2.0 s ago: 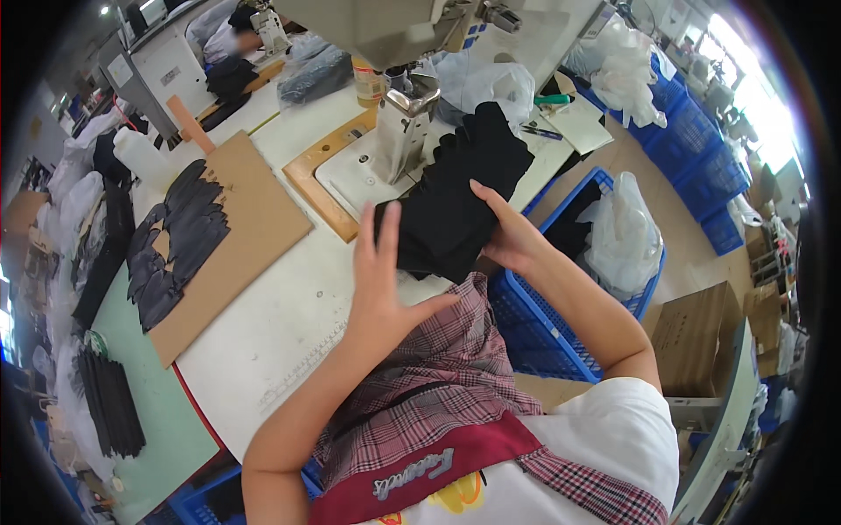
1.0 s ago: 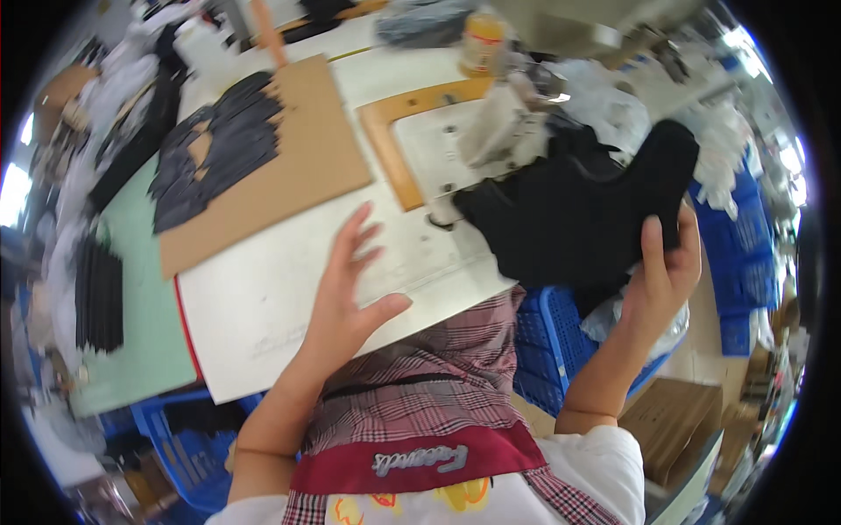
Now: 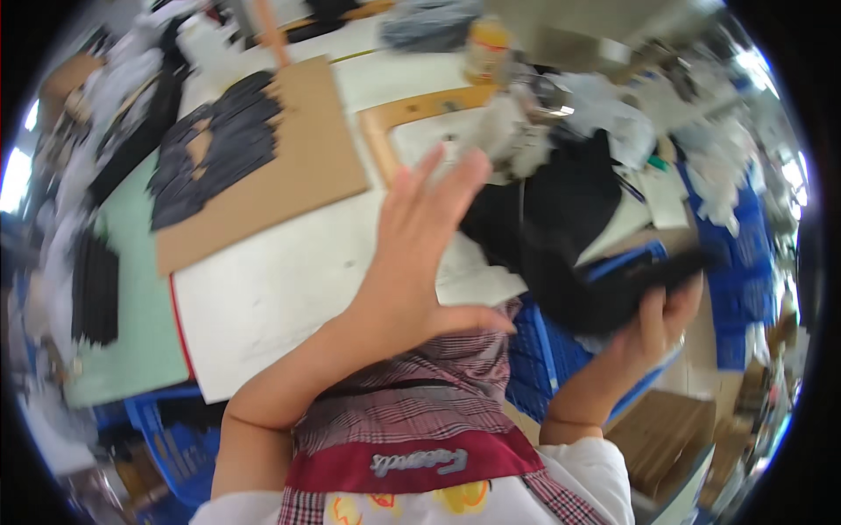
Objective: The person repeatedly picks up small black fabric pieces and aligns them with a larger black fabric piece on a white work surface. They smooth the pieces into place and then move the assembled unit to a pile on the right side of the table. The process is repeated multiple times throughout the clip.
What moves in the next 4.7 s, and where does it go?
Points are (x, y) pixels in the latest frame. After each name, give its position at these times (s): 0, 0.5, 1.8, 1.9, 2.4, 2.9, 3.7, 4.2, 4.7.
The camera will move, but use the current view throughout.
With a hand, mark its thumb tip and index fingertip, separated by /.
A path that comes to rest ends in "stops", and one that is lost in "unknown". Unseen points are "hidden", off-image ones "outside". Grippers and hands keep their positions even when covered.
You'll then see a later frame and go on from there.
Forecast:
large notched black fabric piece: (585, 291) (317, 295) stops
cardboard sheet with small black pieces: (258, 164) (258, 164) (254, 173) (258, 172) (256, 183) stops
small curved black fabric piece: hidden hidden (250, 164) (250, 164) (250, 164) (258, 171) (271, 179) (272, 177) (263, 168)
left hand: (498, 311)/(483, 186) (230, 281)/(219, 264) (217, 178)/(209, 163) (245, 184)/(240, 163) (269, 229)/(272, 200) (268, 227)/(273, 213) (310, 206)/(293, 203) (299, 203)/(294, 204) (286, 191)/(291, 189)
right hand: (640, 272)/(656, 241) (369, 241)/(364, 217) (308, 181)/(293, 171) (320, 194)/(309, 180) (297, 218)/(297, 199) (296, 209)/(298, 201) (309, 180)/(309, 182) (309, 174)/(310, 175) (291, 184)/(296, 179)

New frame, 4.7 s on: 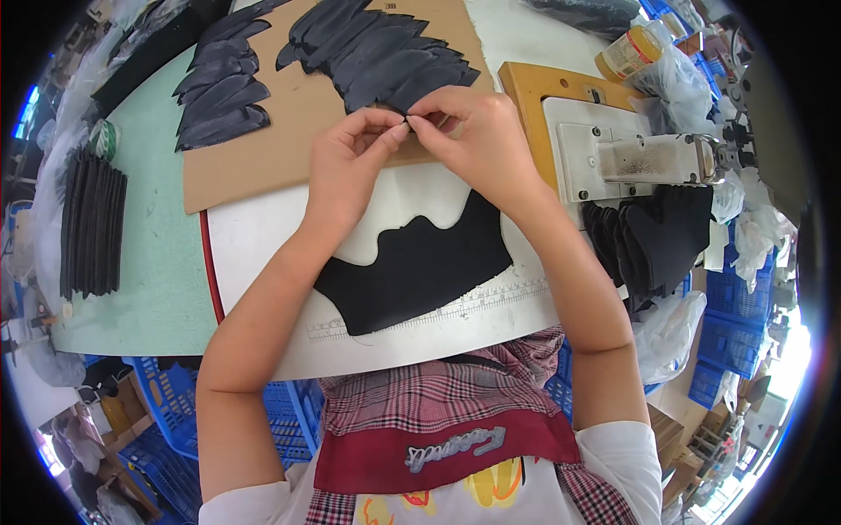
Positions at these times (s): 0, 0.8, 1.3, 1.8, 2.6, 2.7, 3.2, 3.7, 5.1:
large notched black fabric piece: (420, 270) (420, 270) (420, 270) (420, 270) (420, 270) (420, 270) (420, 270) (420, 270) (438, 286)
small curved black fabric piece: (423, 97) (550, 9) (503, 242) (433, 301) (414, 305) (415, 304) (415, 301) (416, 302) hidden
left hand: (403, 129)/(406, 126) (364, 148)/(358, 141) (436, 253)/(441, 216) (381, 302)/(370, 297) (354, 296)/(343, 278) (358, 296)/(344, 275) (363, 296)/(346, 274) (356, 296)/(341, 270) (395, 340)/(403, 303)
right hand: (417, 123)/(420, 117) (570, 7)/(566, 6) (537, 181)/(528, 164) (477, 255)/(477, 240) (470, 260)/(473, 245) (470, 258)/(474, 243) (471, 257)/(475, 243) (471, 261)/(475, 246) (637, 256)/(659, 235)

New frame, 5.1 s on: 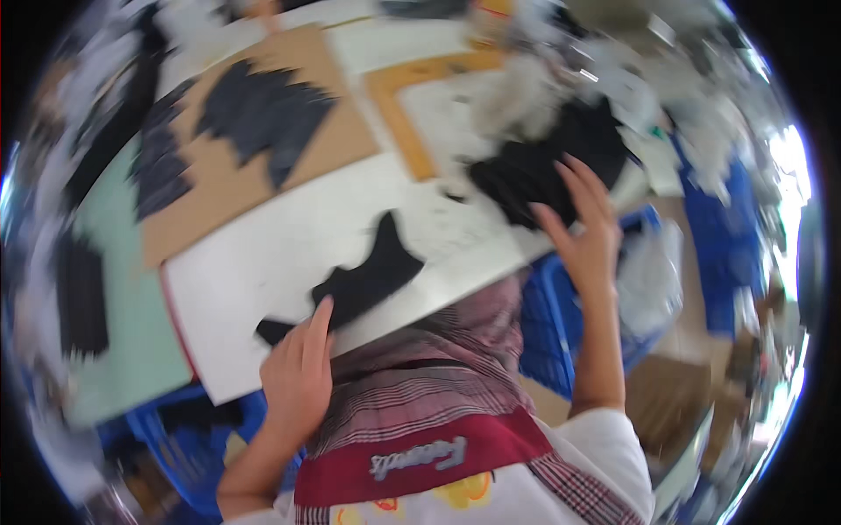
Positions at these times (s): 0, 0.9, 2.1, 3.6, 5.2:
large notched black fabric piece: hidden (307, 289) (319, 275) stops
small curved black fabric piece: hidden (291, 143) (293, 135) (291, 147) (364, 66)
left hand: (323, 340)/(315, 302) (127, 247)/(123, 239) (289, 162)/(278, 149) (295, 168)/(282, 151) (286, 153)/(272, 154)
right hand: (552, 200)/(567, 170) (316, 243)/(309, 214) (302, 168)/(312, 168) (309, 163)/(312, 161) (379, 56)/(389, 31)

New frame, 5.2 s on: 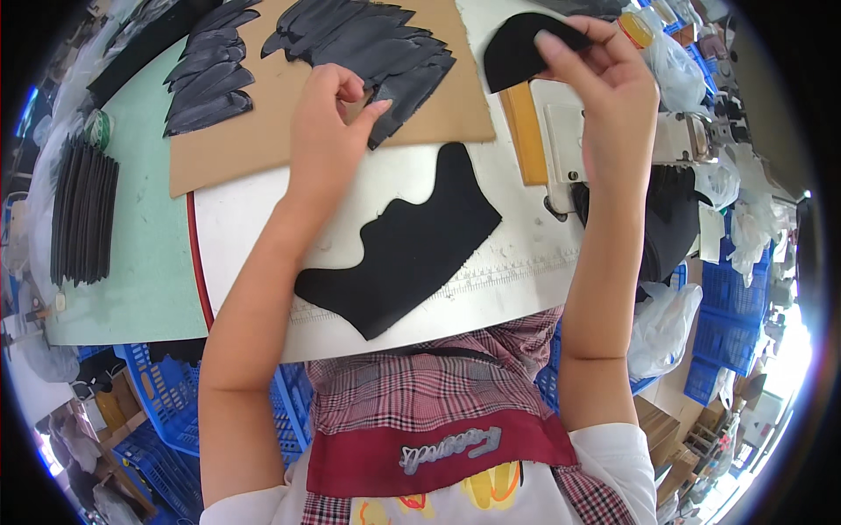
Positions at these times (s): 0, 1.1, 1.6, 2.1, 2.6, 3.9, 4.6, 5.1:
large notched black fabric piece: (410, 252) (410, 252) (410, 252) (410, 252) (410, 252) (410, 252) (218, 242) hidden
small curved black fabric piece: (523, 45) (414, 270) (401, 246) (398, 248) (397, 248) hidden hidden hidden
left hand: (382, 101)/(365, 97) (345, 297)/(339, 276) (351, 268)/(337, 239) (348, 270)/(336, 241) (345, 271)/(336, 241) (407, 347)/(354, 259) (194, 263)/(204, 220) (63, 205)/(48, 198)
right hand: (543, 41)/(553, 19) (488, 246)/(485, 227) (462, 230)/(463, 201) (460, 233)/(460, 206) (459, 235)/(457, 207) (375, 327)/(377, 251) (662, 260)/(670, 228) (419, 316)/(412, 272)

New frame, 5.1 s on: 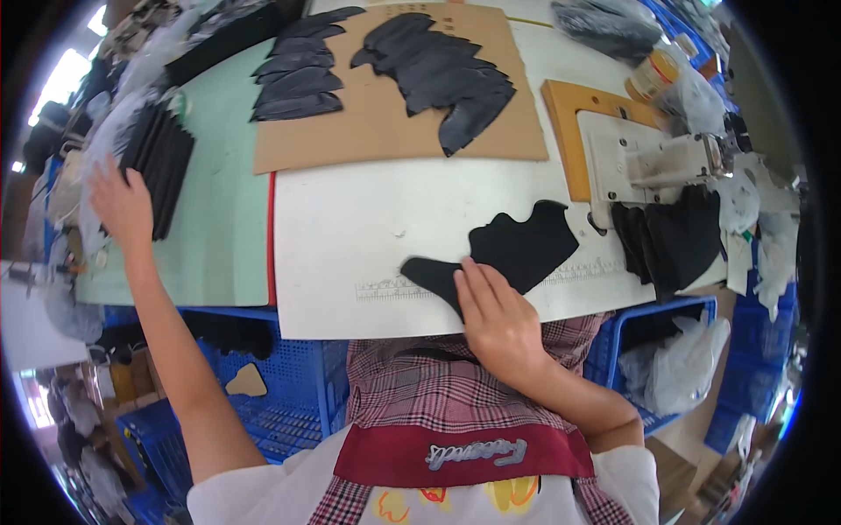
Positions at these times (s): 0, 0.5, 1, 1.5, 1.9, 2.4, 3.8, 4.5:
large notched black fabric piece: (510, 256) (487, 259) stops
small curved black fabric piece: (473, 118) (472, 112) (474, 115) (475, 119) (467, 115) (506, 95) (494, 123) (497, 121)
left hand: (131, 161)/(116, 151) (412, 133)/(413, 117) (439, 144)/(444, 112) (438, 146)/(442, 119) (416, 132)/(433, 116) (436, 139)/(448, 127) (481, 124)/(479, 128) (479, 126)/(477, 131)
right hand: (470, 315)/(470, 270) (456, 162)/(458, 155) (489, 119)/(489, 122) (553, 81)/(550, 70) (456, 150)/(462, 127) (534, 72)/(532, 76) (499, 126)/(495, 120) (504, 122)/(500, 119)

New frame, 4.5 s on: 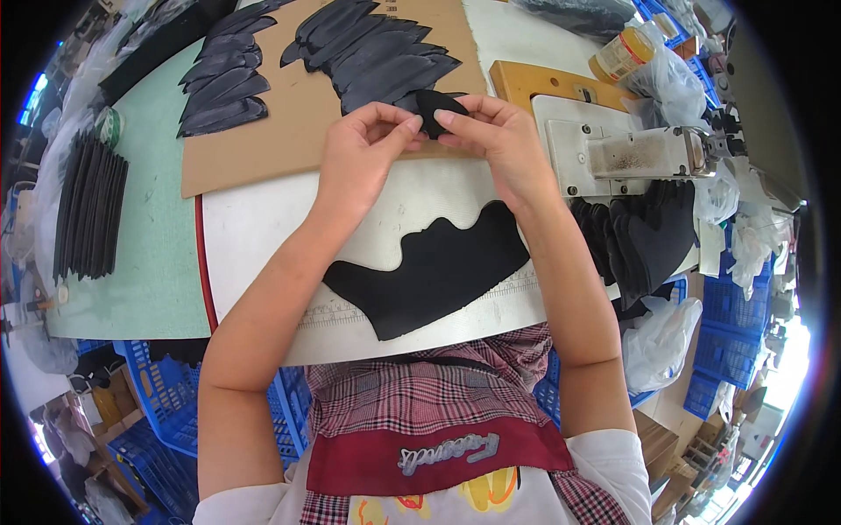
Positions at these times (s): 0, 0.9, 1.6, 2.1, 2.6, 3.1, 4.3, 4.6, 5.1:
small curved black fabric piece: (438, 110) (250, 198) (460, 255) (413, 262) (445, 291) (449, 279) (431, 263) stops
left hand: (415, 119)/(415, 123) (213, 222)/(215, 221) (351, 276)/(351, 265) (375, 266)/(382, 238) (381, 306)/(382, 299) (376, 299)/(368, 297) (386, 285)/(375, 258) (384, 286)/(376, 257) (390, 283)/(377, 241)
right hand: (444, 113)/(442, 108) (411, 115)/(424, 95) (494, 258)/(491, 250) (450, 273)/(459, 226) (478, 278)/(477, 268) (512, 263)/(517, 251) (489, 253)/(495, 240) stops

